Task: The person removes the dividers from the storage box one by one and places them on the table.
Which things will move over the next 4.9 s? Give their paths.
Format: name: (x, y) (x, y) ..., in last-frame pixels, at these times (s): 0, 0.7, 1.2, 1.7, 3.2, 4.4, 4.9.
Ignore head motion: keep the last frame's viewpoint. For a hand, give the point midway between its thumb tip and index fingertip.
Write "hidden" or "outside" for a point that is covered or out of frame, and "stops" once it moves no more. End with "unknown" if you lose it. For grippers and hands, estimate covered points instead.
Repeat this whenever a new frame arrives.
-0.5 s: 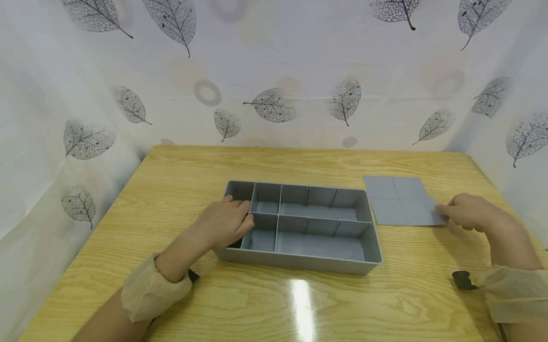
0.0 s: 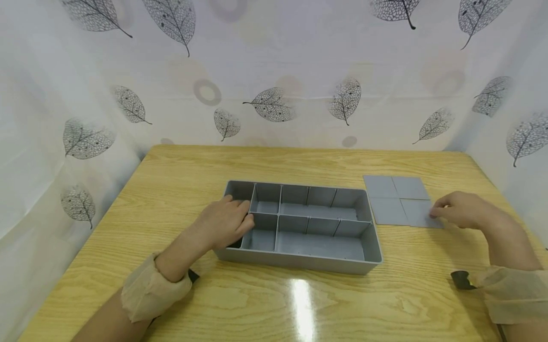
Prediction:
right hand: (431, 213) (423, 214) (403, 217) (404, 218) (364, 172) (286, 206) (285, 190)

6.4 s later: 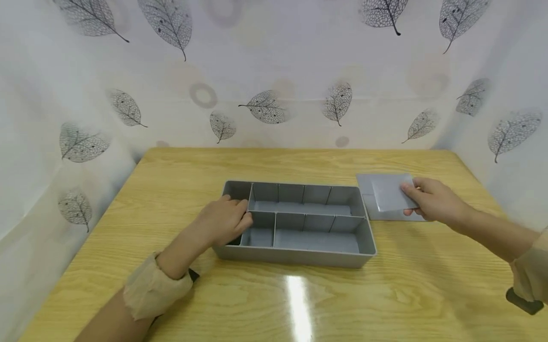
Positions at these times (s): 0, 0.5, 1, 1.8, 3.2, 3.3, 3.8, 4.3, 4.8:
small gray square divider: (393, 194) (397, 235) (395, 236) (394, 236) (387, 235) stops
right hand: (399, 191) (404, 234) (406, 241) (408, 240) (346, 196) (326, 205) (277, 227) (280, 228) (279, 223)

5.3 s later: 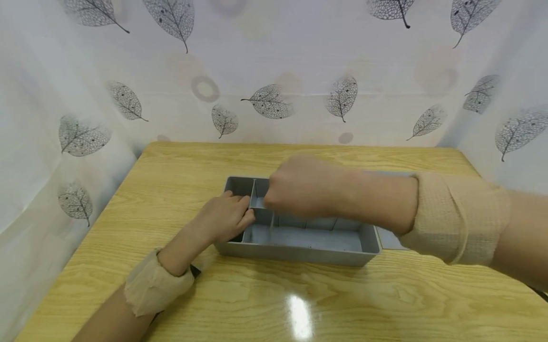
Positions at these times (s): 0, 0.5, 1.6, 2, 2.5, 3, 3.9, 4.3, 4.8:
small gray square divider: (272, 221) (311, 187) (435, 234) (432, 235) (429, 235) (424, 235) (420, 238) stops
right hand: (283, 207) (330, 182) (449, 231) (444, 235) (443, 235) (424, 239) (397, 200) (297, 190) (258, 192)

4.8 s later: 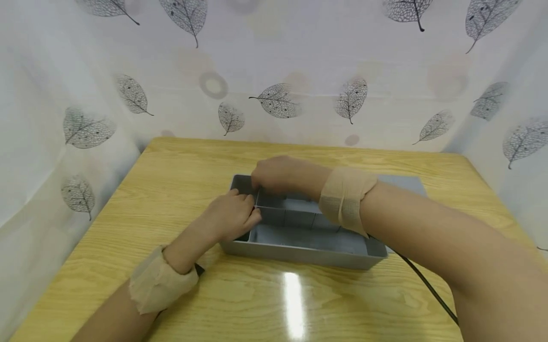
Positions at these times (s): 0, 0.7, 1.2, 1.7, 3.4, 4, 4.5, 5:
small gray square divider: (257, 196) (257, 189) (267, 165) (337, 140) (441, 187) stops
left hand: (252, 213) (252, 214) (252, 214) (253, 213) (254, 213) (254, 213) (254, 212) (249, 197)
right hand: (266, 191) (259, 182) (271, 154) (341, 134) (457, 192) (453, 186) (448, 167) (360, 150)

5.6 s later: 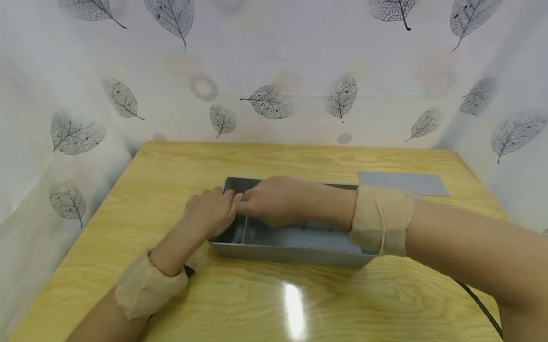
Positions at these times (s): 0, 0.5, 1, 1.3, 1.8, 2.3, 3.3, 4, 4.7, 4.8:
small gray square divider: (245, 229) (236, 237) (235, 236) (240, 230) (276, 197) (389, 153) (454, 207) (449, 208) stops
left hand: (234, 200) (230, 209) stops
right hand: (254, 212) (250, 230) (245, 222) (244, 211) (286, 188) (403, 149) (465, 201) (460, 205) stops

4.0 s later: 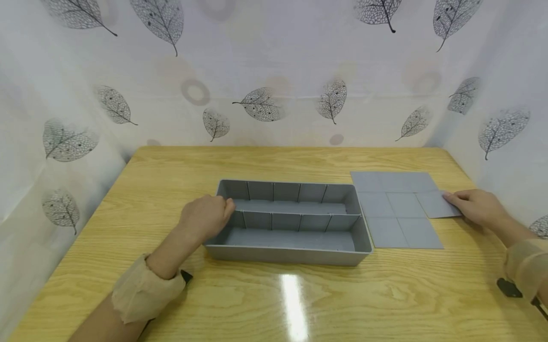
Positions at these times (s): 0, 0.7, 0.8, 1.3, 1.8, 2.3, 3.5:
long gray grooved divider: (289, 221) (289, 221) (289, 221) (289, 221) (289, 221) (282, 223) (290, 137)
left hand: (222, 211) (222, 211) (222, 211) (222, 212) (221, 211) (222, 199) (211, 225)
right hand: (450, 201) (448, 201) (448, 201) (445, 193) (344, 172) (285, 223) (306, 152)

